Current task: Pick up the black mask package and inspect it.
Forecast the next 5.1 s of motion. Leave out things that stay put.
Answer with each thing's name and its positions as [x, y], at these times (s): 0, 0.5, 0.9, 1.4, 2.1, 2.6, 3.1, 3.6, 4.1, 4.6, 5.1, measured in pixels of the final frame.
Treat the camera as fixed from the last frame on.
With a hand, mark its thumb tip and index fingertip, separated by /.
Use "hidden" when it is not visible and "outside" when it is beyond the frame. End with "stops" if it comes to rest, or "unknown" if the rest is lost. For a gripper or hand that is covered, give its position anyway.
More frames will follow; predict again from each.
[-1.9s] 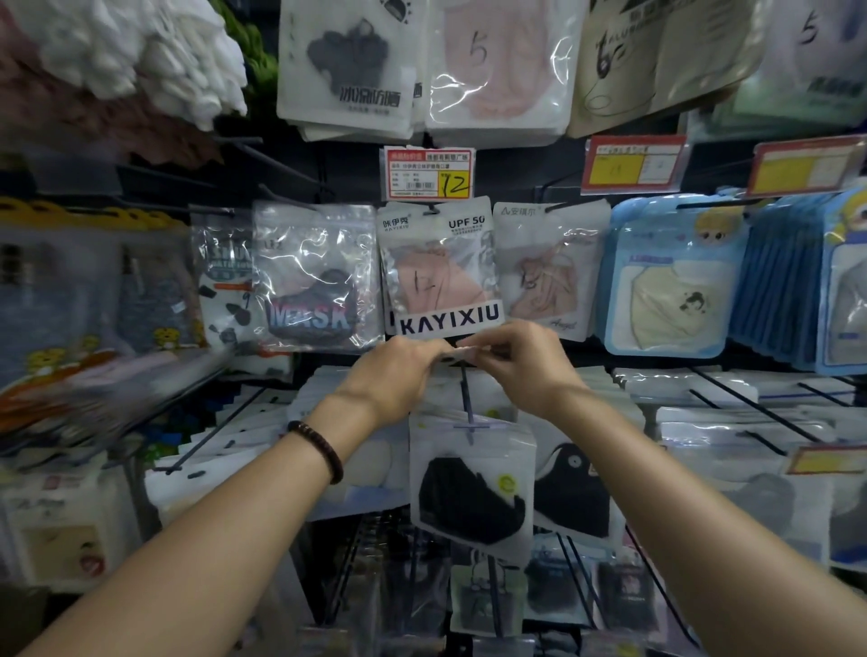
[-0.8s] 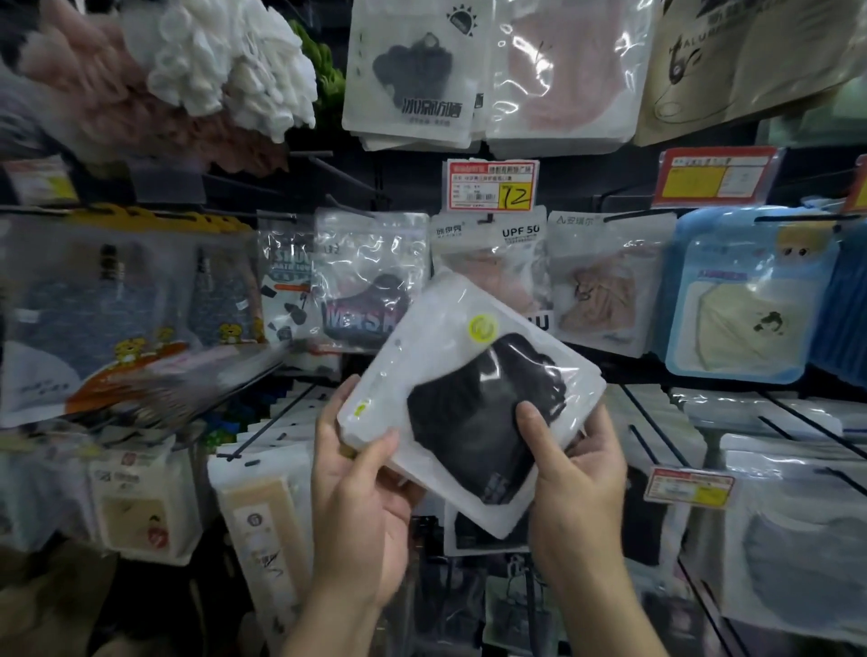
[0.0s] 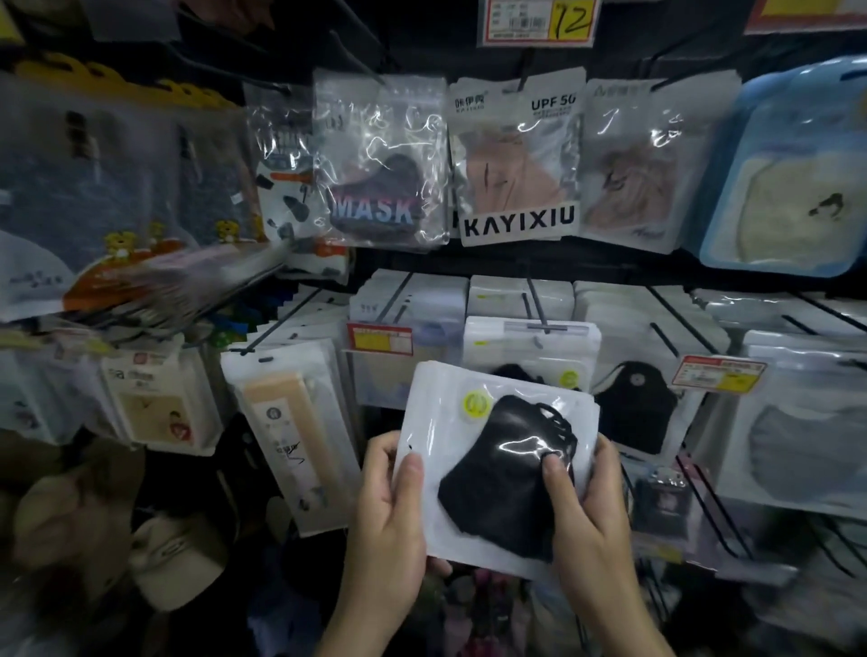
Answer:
black mask in white package: [496, 469] [484, 498] [492, 504] [508, 510] [523, 458] [527, 414] [530, 409] [527, 416] [523, 407] [527, 373] [527, 373]
left hand: [414, 453]/[428, 451] [402, 482]/[416, 492] [405, 472]/[417, 486] [425, 457]/[431, 479] [492, 381]/[495, 389] [498, 342]/[499, 344] [506, 334]/[509, 333] [493, 340]/[506, 337] [499, 333]/[498, 326] [470, 396]/[460, 382] [310, 342]/[303, 358]
right hand: [550, 460]/[554, 430] [537, 484]/[566, 432] [539, 515]/[547, 467] [568, 508]/[617, 467] [575, 403]/[590, 376] [585, 362]/[595, 336] [593, 356]/[592, 346] [584, 364]/[584, 350] [577, 361]/[571, 341] [518, 433]/[518, 415] [351, 342]/[346, 332]

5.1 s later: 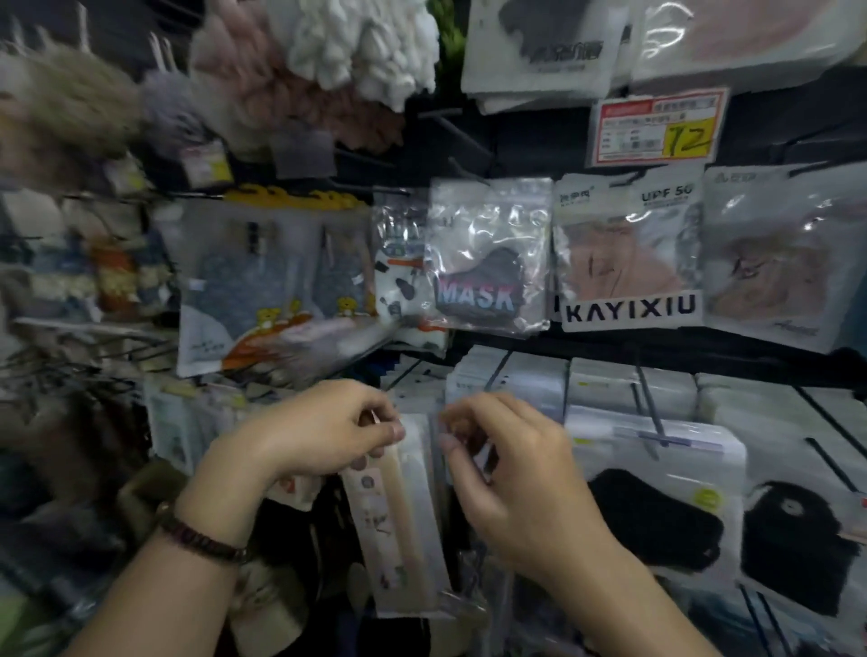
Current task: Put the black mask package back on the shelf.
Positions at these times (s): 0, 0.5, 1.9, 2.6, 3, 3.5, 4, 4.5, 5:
gray mask in clear bag: [325, 347] [290, 339] [307, 342] [305, 286] [294, 271] [324, 314] [362, 303] [388, 292] [399, 297]
left hand: [407, 425]/[399, 439] [257, 353]/[273, 324] [285, 341]/[301, 328] [260, 284]/[271, 265] [258, 282]/[252, 263] [290, 287]/[296, 274] [309, 297]/[320, 291] [298, 281]/[307, 284] [314, 280]/[326, 292]
right hand: [447, 436]/[442, 423] [308, 342]/[323, 315] [331, 322]/[333, 328] [332, 282]/[351, 251] [318, 240]/[338, 232] [335, 267]/[352, 268] [352, 335]/[376, 324] [413, 309]/[419, 300] [423, 299]/[434, 313]

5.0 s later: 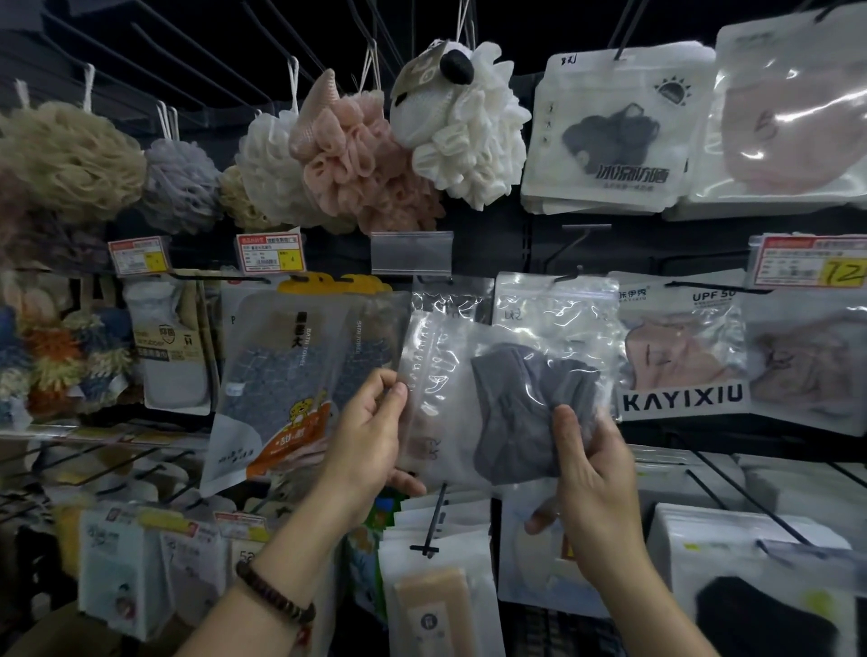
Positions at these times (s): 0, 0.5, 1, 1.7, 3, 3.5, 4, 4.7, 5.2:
gray mask in clear bag: [504, 402] [505, 404] [548, 400] [584, 371] [564, 359] stops
pink mask in clear bag: [337, 465] [337, 465] [337, 465] [337, 465] [337, 465] [370, 453] [365, 459] [343, 416] [316, 449]
left hand: [402, 384]/[417, 398] [399, 361]/[412, 386] [524, 308]/[515, 328] [561, 252]/[562, 270] [431, 383]/[429, 378] [369, 459]/[375, 423] [365, 453]/[374, 430] [298, 394]/[307, 388] [238, 497]/[241, 476]
right hand: [560, 410]/[550, 420] [574, 406]/[581, 407] [566, 330]/[586, 275] [637, 274]/[629, 259] [501, 401]/[499, 381] [403, 456]/[409, 418] [396, 459]/[410, 417] [389, 418]/[419, 384] [358, 466]/[390, 442]

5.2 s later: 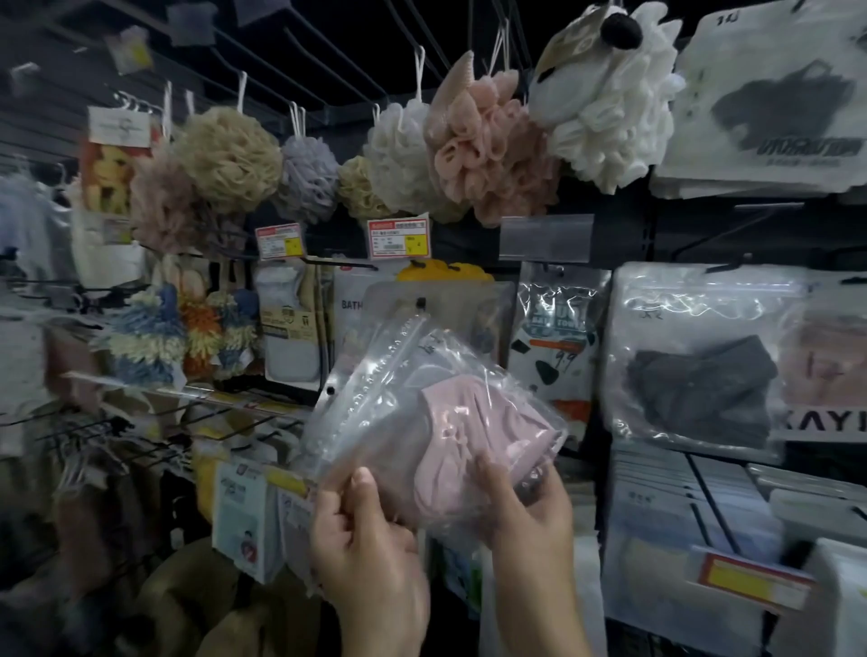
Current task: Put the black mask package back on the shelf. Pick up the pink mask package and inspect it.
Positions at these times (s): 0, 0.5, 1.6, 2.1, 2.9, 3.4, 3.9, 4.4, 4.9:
pink mask in clear bag: [440, 431] [466, 455] [477, 490] [480, 486] [552, 465] [664, 422] [737, 371] [744, 368] [760, 373]
left hand: [362, 468]/[366, 449] [377, 499]/[364, 458] [395, 509]/[394, 473] [379, 485]/[409, 495] [486, 378]/[499, 393] [636, 308]/[634, 324] [702, 237]/[706, 262] [720, 237]/[714, 259] [742, 244]/[728, 257]
right hand: [475, 453]/[504, 433] [524, 467]/[517, 466] [562, 475]/[559, 440] [559, 486]/[566, 441] [562, 387]/[582, 302] [709, 337]/[751, 274] [813, 280]/[801, 248] [828, 279]/[812, 248] [837, 269]/[818, 243]

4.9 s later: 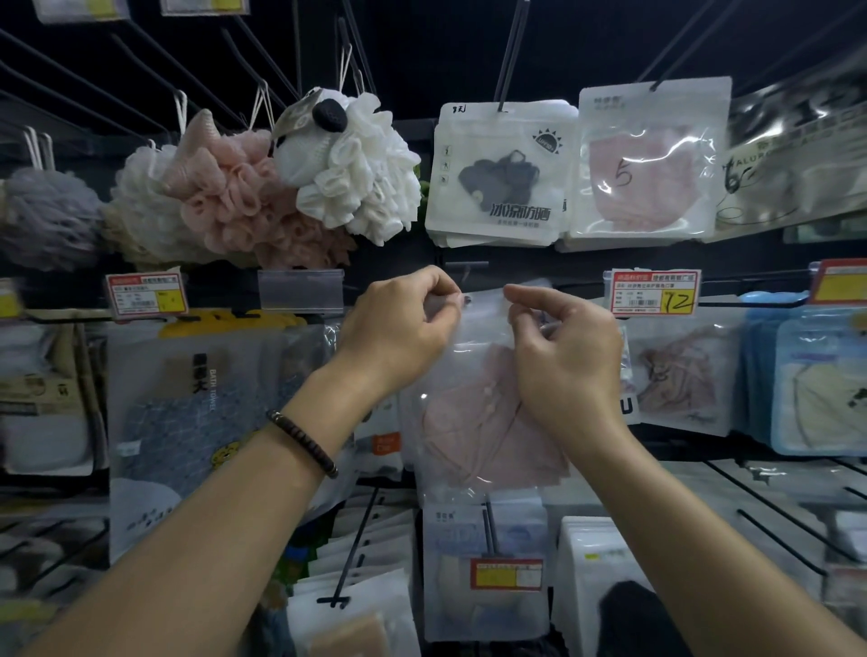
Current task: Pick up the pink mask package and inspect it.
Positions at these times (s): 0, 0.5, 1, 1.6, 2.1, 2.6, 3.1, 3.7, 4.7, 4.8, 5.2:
pink mask in clear bag: [488, 396] [482, 396] [488, 403] [476, 396] [466, 393] stops
pink mask in clear bag: hidden hidden hidden hidden hidden [288, 511] [291, 497] [277, 508] [179, 524] [177, 520] [189, 553]
left hand: [460, 293]/[455, 303] [462, 291]/[457, 305] [462, 299]/[461, 313] [458, 305]/[458, 310] [439, 337]/[411, 305] [338, 454]/[335, 438] [288, 518]/[292, 477] [264, 494]/[285, 484] [88, 591]/[92, 574] [93, 604]/[79, 575] [109, 614]/[67, 575]
right hand: [524, 310]/[512, 290] [521, 310]/[509, 292] [523, 317]/[509, 298] [504, 342]/[505, 298] [488, 401]/[498, 342] [392, 454]/[389, 430] [318, 521]/[330, 473] [306, 527]/[322, 481] [244, 552]/[265, 518] [249, 555]/[261, 525] [267, 552]/[272, 514]

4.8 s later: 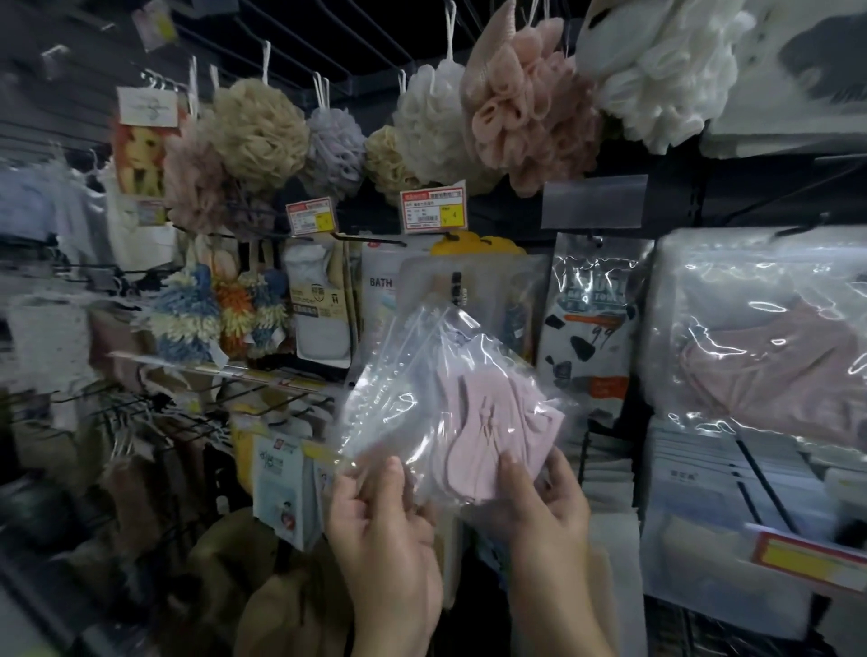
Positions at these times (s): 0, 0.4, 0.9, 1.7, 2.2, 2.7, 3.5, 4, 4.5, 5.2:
pink mask in clear bag: [454, 413] [469, 444] [489, 454] [590, 450] [753, 391] [861, 341] outside [833, 346] [788, 337] [788, 337]
left hand: [399, 463]/[388, 439] [414, 474]/[381, 436] [391, 467]/[412, 451] [506, 354]/[523, 367] [676, 268]/[685, 251] [791, 227]/[800, 207] [793, 226]/[801, 206] [756, 256]/[776, 223] [666, 322]/[677, 279] [527, 459]/[521, 412]
right hand: [506, 459]/[514, 436] [527, 460]/[530, 428] [577, 450]/[589, 405] [589, 382]/[594, 302] [790, 315]/[822, 241] outside outside [863, 287]/outside [761, 364]/[772, 296] [563, 453]/[571, 410]

